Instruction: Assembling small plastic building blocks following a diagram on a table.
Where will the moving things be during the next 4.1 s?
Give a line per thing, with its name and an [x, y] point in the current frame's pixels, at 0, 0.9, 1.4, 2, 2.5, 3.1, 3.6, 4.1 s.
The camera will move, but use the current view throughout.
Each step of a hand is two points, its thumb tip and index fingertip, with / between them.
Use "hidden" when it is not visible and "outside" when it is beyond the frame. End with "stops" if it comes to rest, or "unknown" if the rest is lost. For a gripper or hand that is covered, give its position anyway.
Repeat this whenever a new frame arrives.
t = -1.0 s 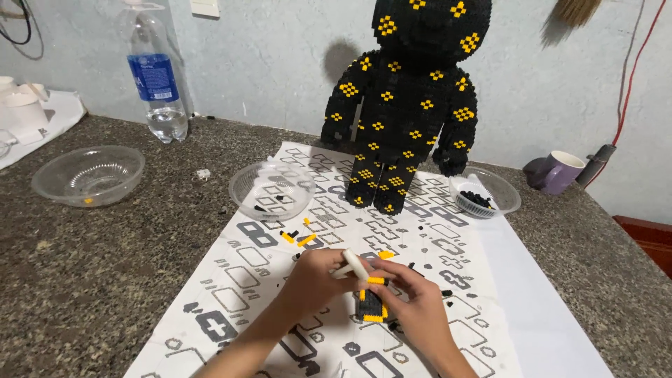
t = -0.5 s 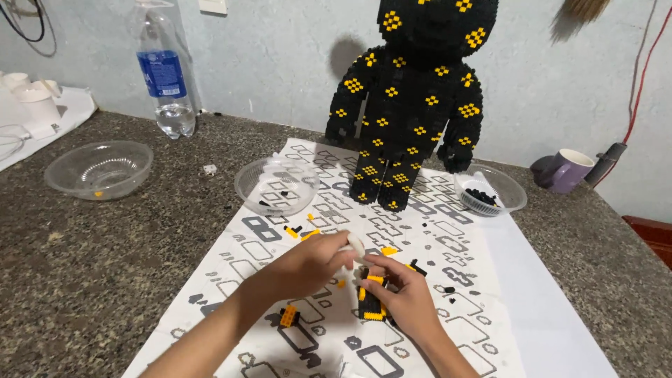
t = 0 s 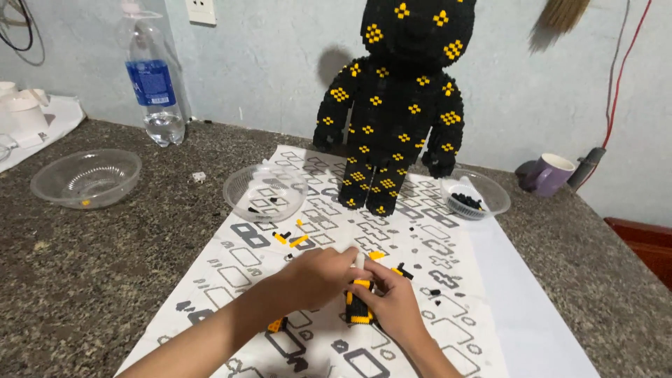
small white plastic hammer: [357, 256] [352, 255] [354, 252] [356, 250] [355, 258] [355, 256] [359, 236] [358, 258]
left hand: [341, 285]/[347, 269] [340, 268]/[346, 241] [322, 278]/[343, 251] [345, 266]/[347, 262] [338, 285]/[349, 252] [345, 278]/[356, 251] [358, 252]/[353, 230] [346, 283]/[369, 276]
right hand: [352, 286]/[362, 287] [353, 288]/[350, 262] [353, 289]/[350, 261] [355, 288]/[350, 265] [352, 286]/[350, 275] [354, 284]/[361, 259] [351, 289]/[354, 256] [357, 285]/[362, 255]

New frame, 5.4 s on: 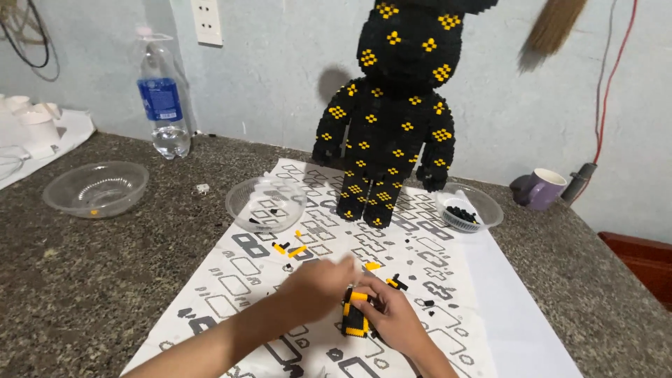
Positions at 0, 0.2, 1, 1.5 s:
left hand: [352, 275]/[343, 281] [344, 283]/[343, 279] [336, 289]/[343, 282] [336, 286]/[354, 265]

